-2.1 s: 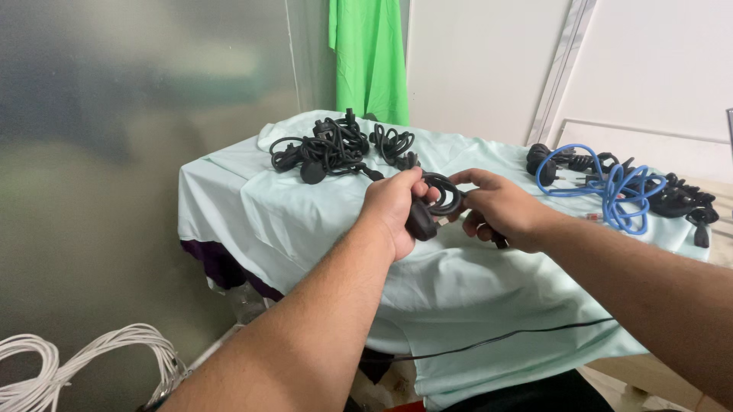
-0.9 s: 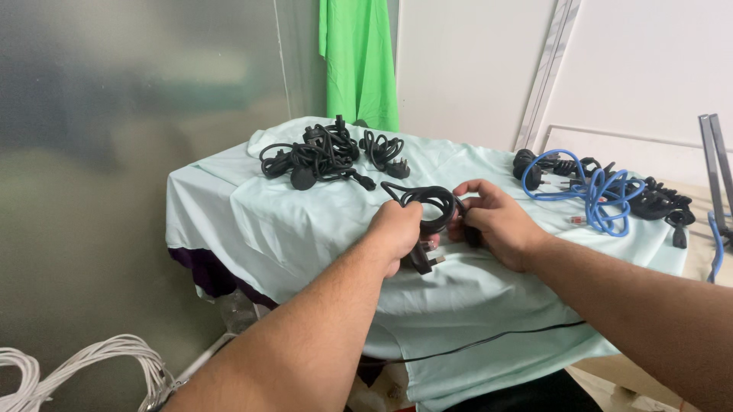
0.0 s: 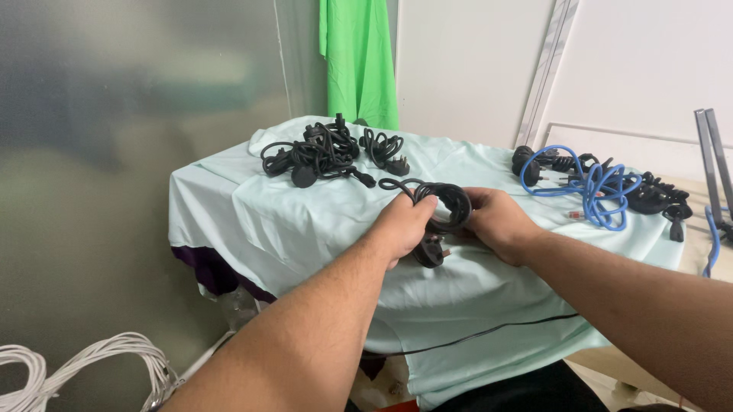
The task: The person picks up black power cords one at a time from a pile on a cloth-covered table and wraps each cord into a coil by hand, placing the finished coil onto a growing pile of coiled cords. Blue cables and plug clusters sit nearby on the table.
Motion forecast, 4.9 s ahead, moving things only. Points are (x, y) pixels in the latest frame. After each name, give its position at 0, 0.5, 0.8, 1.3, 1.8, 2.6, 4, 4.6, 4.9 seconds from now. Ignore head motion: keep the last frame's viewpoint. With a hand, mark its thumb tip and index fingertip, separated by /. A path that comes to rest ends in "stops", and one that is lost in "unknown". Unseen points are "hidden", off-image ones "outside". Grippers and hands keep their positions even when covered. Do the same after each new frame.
black power cord in a round coil: (438, 215) (434, 213) (436, 219) (434, 220) (432, 221) (437, 226) (439, 234) (453, 207) (452, 216)
left hand: (435, 197)/(439, 206) (435, 201)/(432, 204) (440, 203)/(442, 212) (438, 206)/(430, 208) (436, 205)/(430, 205) (431, 211)/(410, 199) (445, 215)/(435, 229) (449, 180)/(452, 192) (448, 195)/(451, 205)
right hand: (452, 218)/(441, 204) (459, 213)/(443, 197) (458, 212)/(440, 200) (453, 216)/(450, 188) (452, 226)/(446, 186) (510, 174)/(495, 188) (490, 177)/(480, 176) (468, 194)/(474, 185) (468, 200)/(463, 189)

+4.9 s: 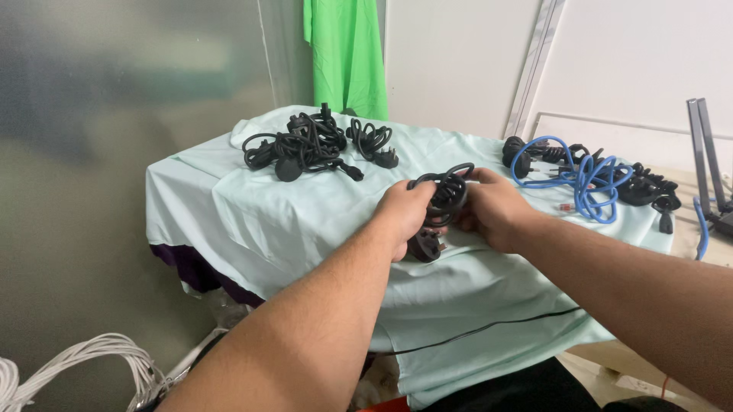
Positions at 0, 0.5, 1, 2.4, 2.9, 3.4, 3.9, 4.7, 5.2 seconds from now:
black power cord in a round coil: (441, 206) (440, 211) (442, 213) (440, 217) (440, 214) (422, 206) (416, 199) (383, 166) (362, 134)
left hand: (437, 185)/(440, 195) (439, 189)/(440, 207) (440, 185)/(438, 203) (437, 186)/(435, 210) (436, 189)/(428, 212) (415, 184)/(406, 204) (402, 176)/(406, 195) (374, 171)/(377, 174) (380, 137)/(366, 145)
right hand: (457, 190)/(452, 179) (458, 191)/(446, 189) (458, 192)/(443, 195) (447, 215)/(450, 180) (459, 197)/(450, 188) (469, 174)/(460, 179) (459, 186)/(453, 181) (404, 203)/(400, 192) (381, 157)/(378, 132)

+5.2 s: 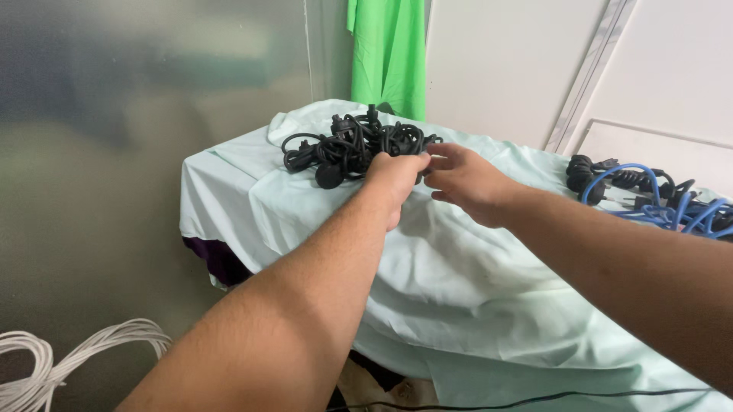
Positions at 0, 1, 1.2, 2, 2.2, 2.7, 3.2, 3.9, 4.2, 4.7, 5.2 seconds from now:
black power cord in a round coil: (410, 154) (421, 167) stops
black power cord wound in a spiral: (605, 177) (581, 173) (577, 168) (541, 151) (483, 196) (484, 217) (480, 229) (479, 254) (476, 254) (475, 255) (467, 255)
left hand: (426, 156)/(409, 161) (511, 200)/(506, 188) (520, 201)/(515, 192) (501, 164)/(479, 174) (487, 175)/(476, 184) (474, 205)/(490, 186) (491, 201)/(490, 182) (486, 201)/(493, 205) (489, 208)/(492, 216) (499, 210)/(493, 214) (485, 217)/(488, 209)
right hand: (426, 178)/(423, 149) (540, 195)/(544, 180) (555, 193)/(559, 175) (552, 188)/(552, 163) (531, 221)/(520, 225) (548, 198)/(539, 189) (542, 207)/(528, 199) (532, 213)/(518, 211) (518, 216)/(514, 204) (528, 210)/(522, 206) (546, 206)/(496, 195)

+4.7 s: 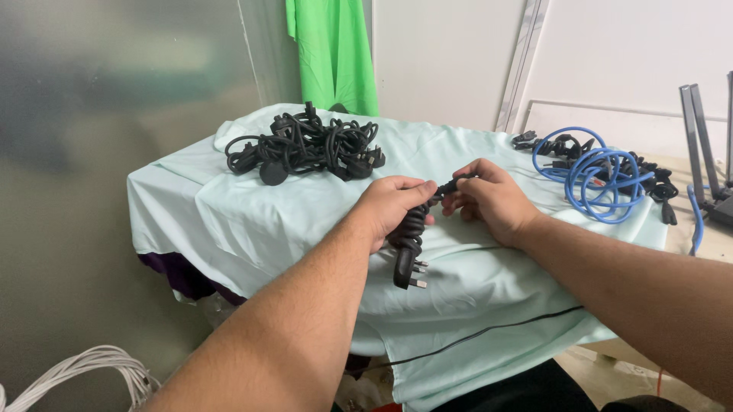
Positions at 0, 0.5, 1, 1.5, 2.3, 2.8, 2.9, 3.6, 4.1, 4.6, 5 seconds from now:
black power cord wound in a spiral: (412, 227) (404, 227) (405, 226) (411, 224) (411, 219) (411, 223) (412, 223) (416, 225) (433, 217) (427, 209) (424, 204)
left hand: (434, 183)/(433, 189) (423, 192)/(428, 185) (431, 191)/(421, 182) (425, 187)/(417, 177) (420, 181)/(431, 193) (414, 175)/(423, 184) (416, 176)/(425, 189) (423, 173)/(423, 190) (449, 202)/(414, 186) (435, 197)/(440, 193) (426, 188)/(429, 189)
right hand: (463, 181)/(458, 178) (476, 174)/(433, 170) (466, 185)/(433, 186) (464, 199)/(436, 187) (459, 208)/(435, 182) (457, 200)/(436, 188) (454, 202)/(446, 190) (451, 201)/(451, 191) (465, 179)/(465, 177) (473, 169)/(462, 171) (483, 167)/(479, 170)

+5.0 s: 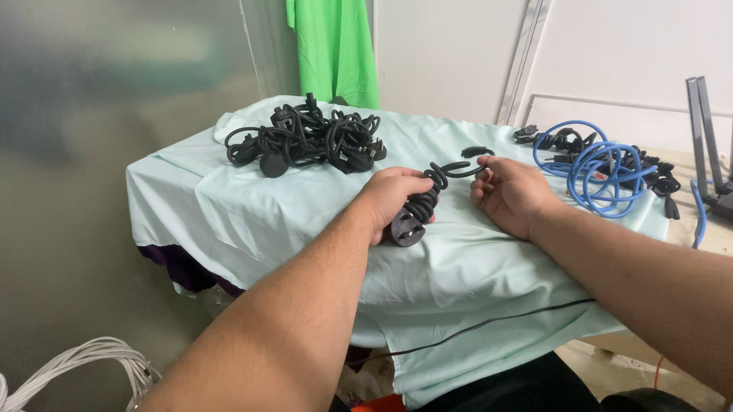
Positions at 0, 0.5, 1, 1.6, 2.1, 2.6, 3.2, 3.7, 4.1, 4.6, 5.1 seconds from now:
black power cord wound in a spiral: (426, 198) (433, 185) (440, 191) (442, 191) (438, 188) (446, 185) (442, 189) (448, 190) (449, 187) (448, 182) (454, 178)
left hand: (429, 181)/(431, 183) (445, 188)/(439, 157) (447, 196)/(446, 178) (454, 190)/(437, 190) (460, 183)/(443, 189) (450, 186)/(451, 176) (457, 200)/(450, 185) (441, 187)/(446, 184) (446, 182)/(447, 180) (455, 190)/(448, 176) (453, 195)/(445, 178)
right hand: (486, 161)/(482, 164) (483, 152)/(475, 172) (471, 172)/(458, 171) (470, 165)/(462, 171) (471, 169)/(466, 167) (488, 157)/(485, 157) (462, 169)/(457, 174) (477, 179)/(478, 160) (480, 175)/(472, 163) (475, 161)/(466, 162) (475, 165)/(464, 159)

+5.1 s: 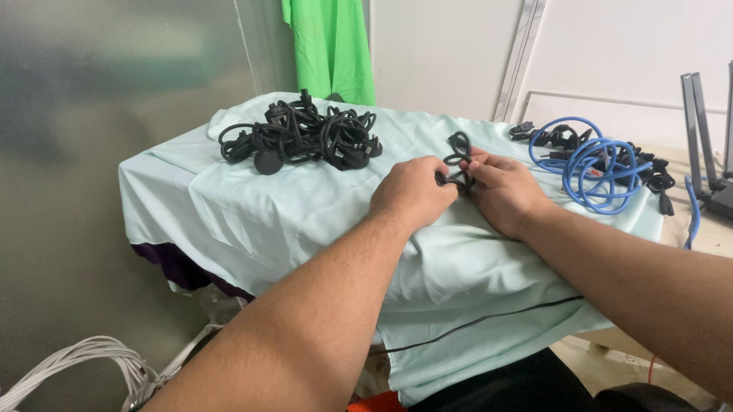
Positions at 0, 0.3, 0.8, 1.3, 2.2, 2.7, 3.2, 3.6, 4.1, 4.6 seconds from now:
left hand: (451, 191)/(443, 174) (439, 174)/(422, 160) (448, 184)/(437, 166) (442, 197)/(436, 178) (432, 185)/(433, 172) (445, 198)/(430, 196) (434, 204)/(435, 199) (434, 195)/(435, 193) (415, 178)/(416, 176) (432, 197)/(430, 174)
right hand: (472, 161)/(462, 155) (480, 160)/(476, 158) (475, 155)/(463, 161) (458, 168)/(446, 175) (474, 164)/(470, 160) (477, 157)/(481, 154) (447, 176)/(439, 182) (464, 181)/(469, 163) (454, 177)/(450, 171) (478, 169)/(475, 161)

